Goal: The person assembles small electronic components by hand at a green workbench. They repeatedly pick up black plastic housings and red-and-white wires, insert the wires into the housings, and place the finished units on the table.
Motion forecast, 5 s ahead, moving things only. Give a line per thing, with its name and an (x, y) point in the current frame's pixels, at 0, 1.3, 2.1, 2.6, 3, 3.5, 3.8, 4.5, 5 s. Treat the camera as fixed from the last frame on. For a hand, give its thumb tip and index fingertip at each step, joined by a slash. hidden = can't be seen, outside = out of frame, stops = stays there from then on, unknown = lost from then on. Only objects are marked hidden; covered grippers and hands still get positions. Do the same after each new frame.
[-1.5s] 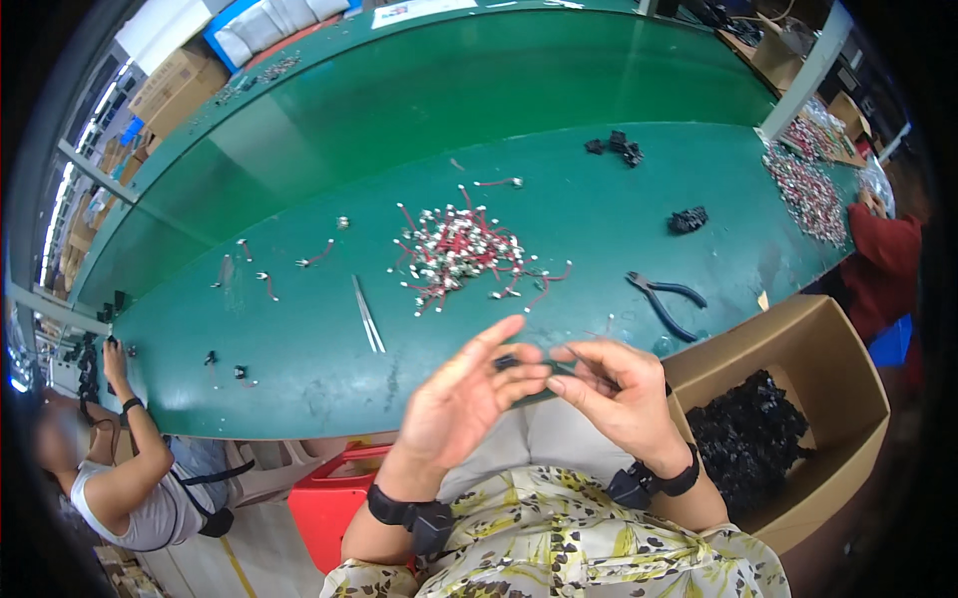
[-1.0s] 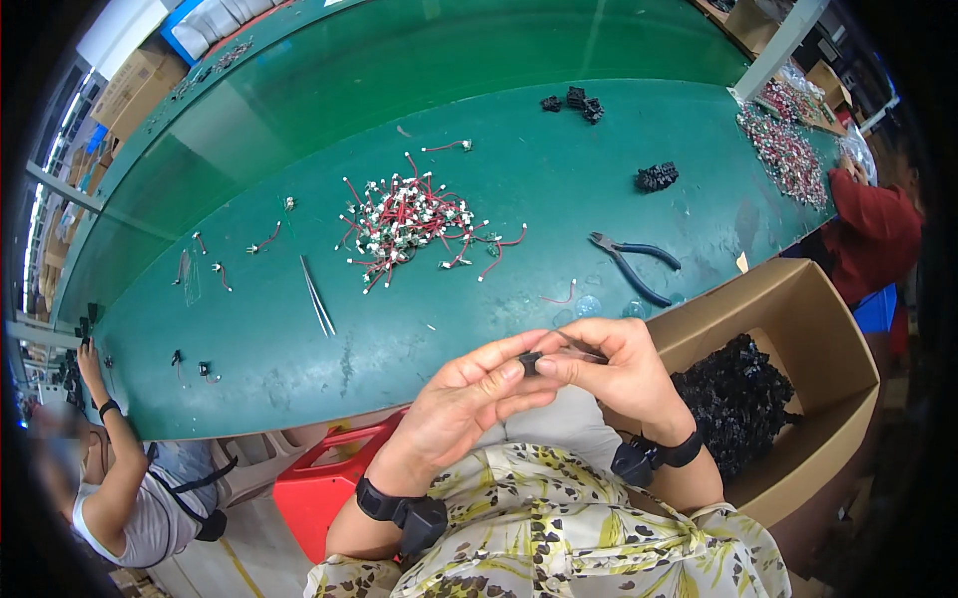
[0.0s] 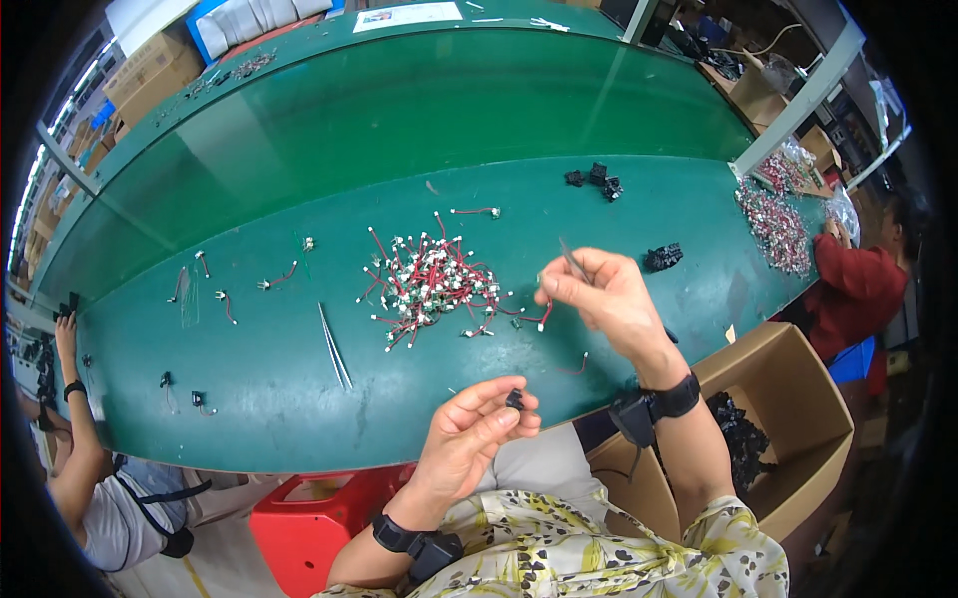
metal tweezers: (575, 265) (593, 428) (579, 465) (568, 473) (579, 475) (559, 461) (573, 475) (555, 463) (564, 450)
black plastic housing: (515, 399) (516, 428) (537, 429) (543, 435) (547, 439) (540, 433) (542, 445) (532, 444) (535, 426)
red wire with white connector: (546, 309) (559, 460) (555, 430) (555, 438) (560, 443) (555, 431) (553, 449) (548, 446) (544, 444)
left hand: (505, 414)/(517, 378) (526, 446)/(522, 410) (531, 444)/(549, 405) (542, 456)/(554, 417) (538, 450)/(558, 424) (543, 453)/(553, 417) (545, 461)/(556, 423) (532, 456)/(543, 432) (536, 436)/(547, 413)
right hand: (548, 283)/(544, 285) (562, 453)/(553, 432) (569, 451)/(573, 429) (580, 459)/(575, 442) (581, 459)/(579, 446) (573, 454)/(566, 439) (574, 457)/(571, 445) (569, 458)/(556, 447) (570, 444)/(555, 428)

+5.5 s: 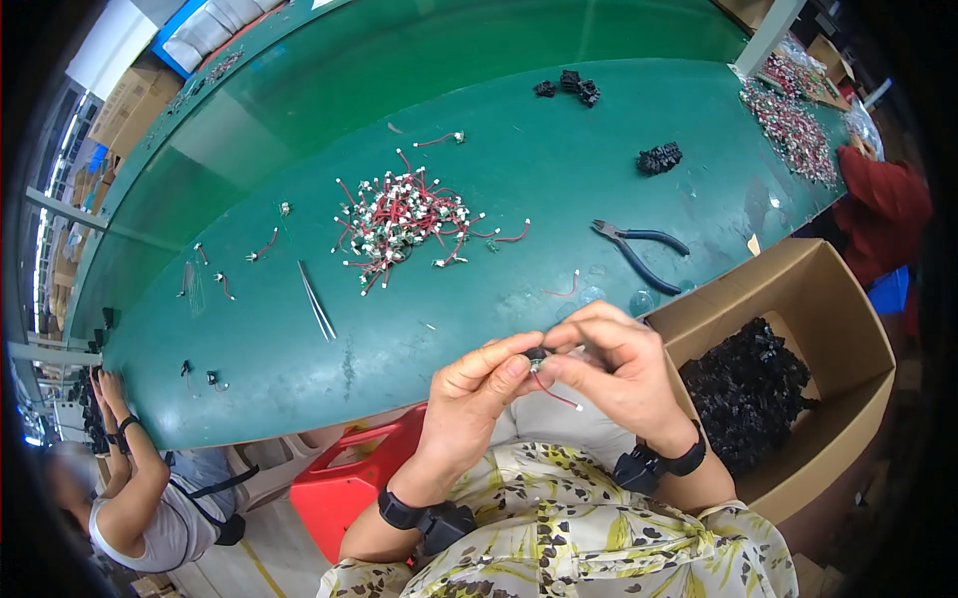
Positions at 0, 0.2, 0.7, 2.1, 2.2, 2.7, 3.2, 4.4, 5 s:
metal tweezers: (593, 356) (587, 354) (550, 376) (540, 370) (533, 362) (675, 230) (653, 227) (542, 355) (531, 236)
cluster of black housings: (659, 158) (659, 158) (659, 158) (659, 158) (659, 158) (659, 158) (613, 229) (578, 167) (578, 167)
black plastic housing: (534, 354) (530, 359) (527, 367) (529, 373) (525, 363) (185, 360) stops
black plastic housing: hidden hidden hidden hidden hidden hidden hidden (512, 378) (482, 326)
red wire with white connector: (551, 389) (549, 389) (537, 372) (534, 341) (533, 339) (175, 376) stops
left hand: (516, 363)/(531, 331) (532, 381)/(537, 340) (528, 381)/(533, 346) (531, 382)/(534, 356) (525, 373)/(527, 349) (228, 376)/(198, 360) (594, 283)/(587, 233) (485, 354)/(510, 342) (478, 341)/(493, 308)
right hand: (553, 357)/(551, 338) (548, 367)/(547, 351) (567, 384)/(564, 367) (556, 380)/(552, 365) (550, 374)/(548, 361) (652, 235)/(655, 203) (627, 254)/(621, 219) (527, 391)/(520, 360) (523, 250)/(524, 233)

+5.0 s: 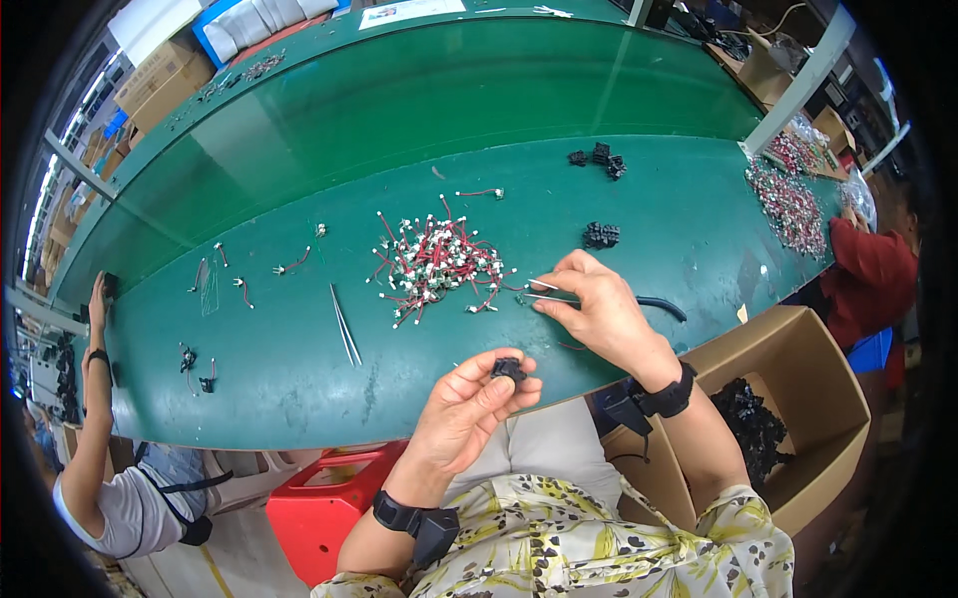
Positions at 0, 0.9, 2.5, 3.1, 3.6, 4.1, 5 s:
metal tweezers: (554, 293) (598, 383) (596, 427) (593, 433) (573, 421) (568, 418) (578, 410)
black plastic housing: (507, 369) (526, 396) (561, 413) (566, 418) (558, 410) (564, 408) (554, 404)
black plastic housing: hidden hidden hidden (529, 423) (518, 423) (525, 421) (509, 421)
red wire with white connector: (527, 296) (559, 409) (579, 421) (583, 422) (585, 430) (592, 428) (563, 418)
left hand: (504, 382)/(517, 354) (530, 410)/(524, 372) (549, 424)/(565, 395) (563, 427)/(568, 404) (554, 431)/(556, 399) (562, 431)/(563, 401) (550, 426)/(548, 395)
right hand: (546, 305)/(547, 289) (575, 404)/(565, 393) (570, 433)/(571, 400) (581, 433)/(579, 404) (592, 430)/(589, 409) (596, 430)/(585, 405) (583, 421)/(576, 394)

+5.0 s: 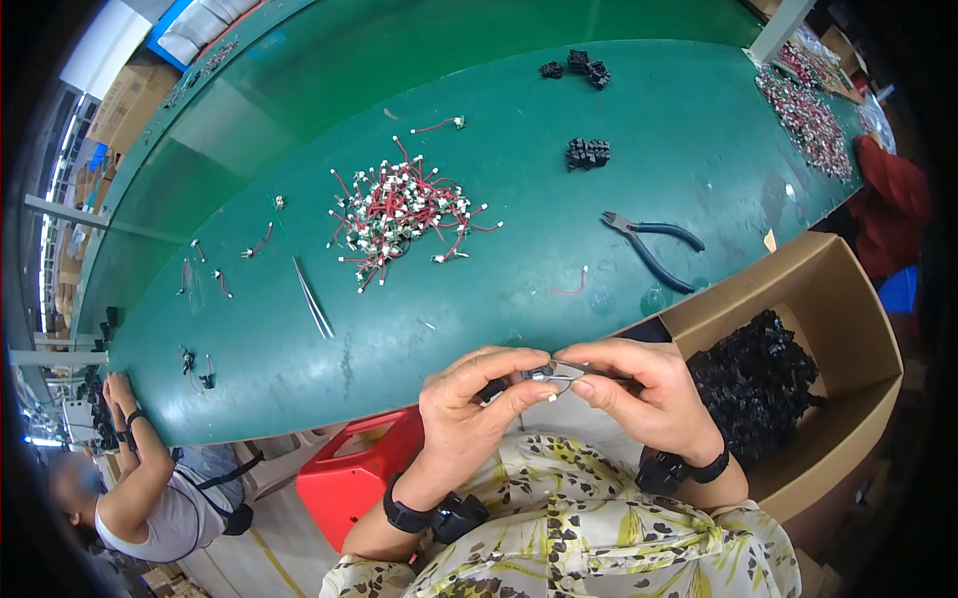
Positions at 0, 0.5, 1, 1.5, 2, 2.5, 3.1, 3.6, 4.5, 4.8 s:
metal tweezers: (573, 372) (533, 376) (543, 332) (529, 319) (520, 355) (496, 227) (561, 324) (593, 364) (591, 384) (579, 383)
black plastic housing: (536, 371) (527, 375) (275, 376) (159, 361) stops
black plastic housing: (493, 389) (476, 399) (211, 401) (470, 340) (473, 335) (437, 328) (472, 328) (500, 355) (527, 359) (534, 366)
red wire with white connector: (549, 387) (553, 391) (281, 378) (160, 352) stops
red wire with white connector: (451, 253) (451, 253) (451, 253) (451, 253) (451, 253) (451, 241) (505, 330) (535, 365) (548, 362) (551, 368)
left hand: (543, 391)/(537, 355) (531, 389)/(526, 364) (219, 370)/(188, 358) (420, 308)/(487, 281) (462, 352)/(464, 309) (443, 350)/(429, 306) (485, 350)/(458, 306) (509, 381)/(495, 330) (532, 386)/(525, 334) (537, 388)/(535, 344)
right hand: (580, 386)/(570, 353) (553, 386)/(546, 368) (524, 351)/(525, 324) (503, 363)/(493, 302) (501, 359)/(487, 315) (461, 253)/(456, 239) (524, 346)/(514, 325) (553, 378)/(546, 355) (572, 375)/(564, 358) (573, 376)/(565, 360)

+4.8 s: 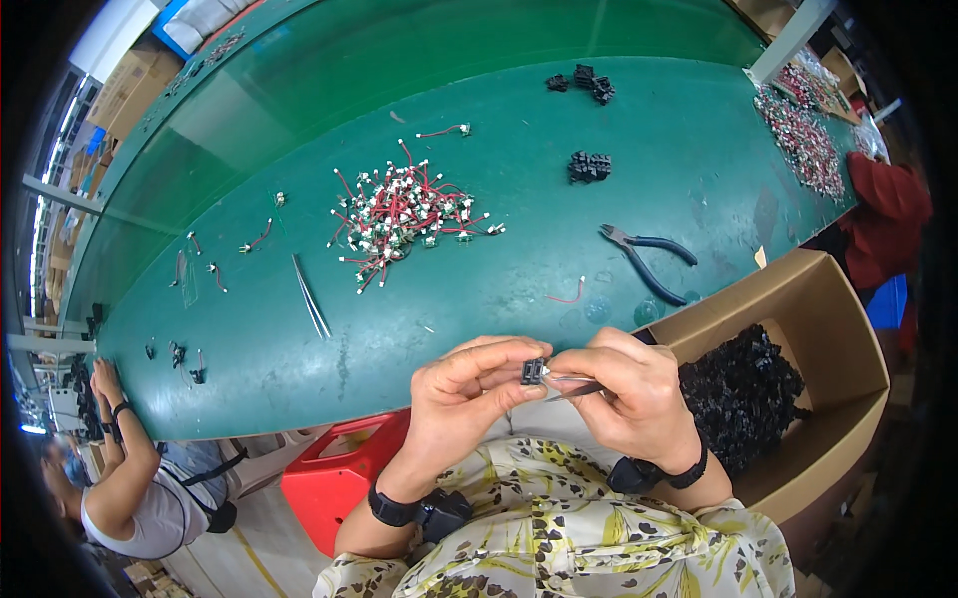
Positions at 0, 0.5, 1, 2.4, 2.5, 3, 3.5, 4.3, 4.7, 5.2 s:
metal tweezers: (575, 389) (575, 392) (597, 402) (550, 362) (545, 359) (540, 387) (506, 368) (534, 346) (573, 322) (554, 334)
black plastic housing: (531, 371) (529, 375) (536, 377) (525, 354) (519, 354) (527, 385) (498, 362) (136, 297) stops
black plastic housing: hidden hidden hidden hidden hidden hidden (443, 387) (484, 343) (535, 343) (501, 343)
red wire with white connector: (548, 374) (552, 386) (555, 385) (545, 365) (545, 370) hidden hidden (140, 286) stops
left hand: (533, 393)/(534, 350) (523, 391)/(535, 350) (521, 391)/(540, 364) (535, 370)/(534, 338) (529, 374)/(526, 340) (527, 402)/(531, 371) (482, 372)/(479, 344) (422, 320)/(470, 277) (498, 354)/(513, 308) (503, 363)/(495, 319)
right hand: (569, 381)/(562, 366) (554, 397)/(541, 359) (579, 422)/(569, 358) (558, 372)/(551, 351) (564, 376)/(557, 354) (554, 397)/(549, 378) (525, 377)/(521, 358) (500, 362)/(507, 316) (551, 348)/(544, 332) (525, 336)/(526, 308)

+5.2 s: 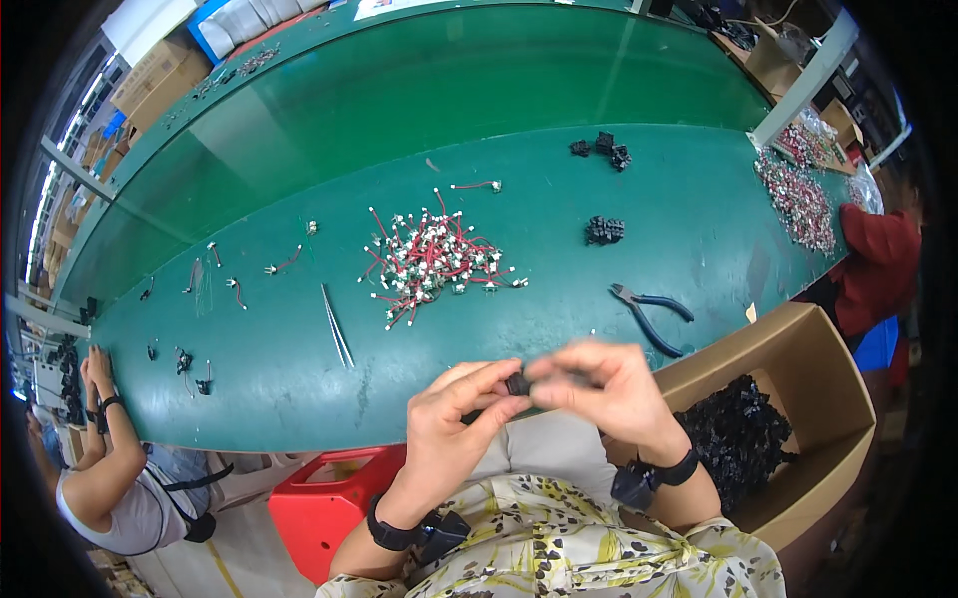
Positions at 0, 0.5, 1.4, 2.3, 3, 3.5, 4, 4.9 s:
metal tweezers: (566, 378) (561, 275) (607, 416) (608, 438) (597, 437) (595, 444) (590, 445) (583, 445)
black plastic housing: (518, 384) (497, 364) (540, 399) (559, 410) (558, 427) (557, 427) (548, 426) (543, 419)
red wire with white connector: (515, 283) (527, 261) (586, 411) (594, 422) (587, 425) (585, 429) (580, 429) (565, 432)
left hand: (518, 402)/(514, 362) (505, 386)/(497, 347) (546, 418)/(539, 375) (558, 433)/(561, 382) (552, 444)/(561, 410) (556, 444)/(562, 411) (548, 444)/(554, 408) (544, 440)/(557, 405)
right hand: (541, 379)/(542, 354) (539, 290)/(541, 288) (573, 421)/(573, 401) (587, 425)/(586, 409) (584, 431)/(583, 422) (596, 432)/(583, 421) (589, 431)/(575, 419) (587, 431)/(568, 418)

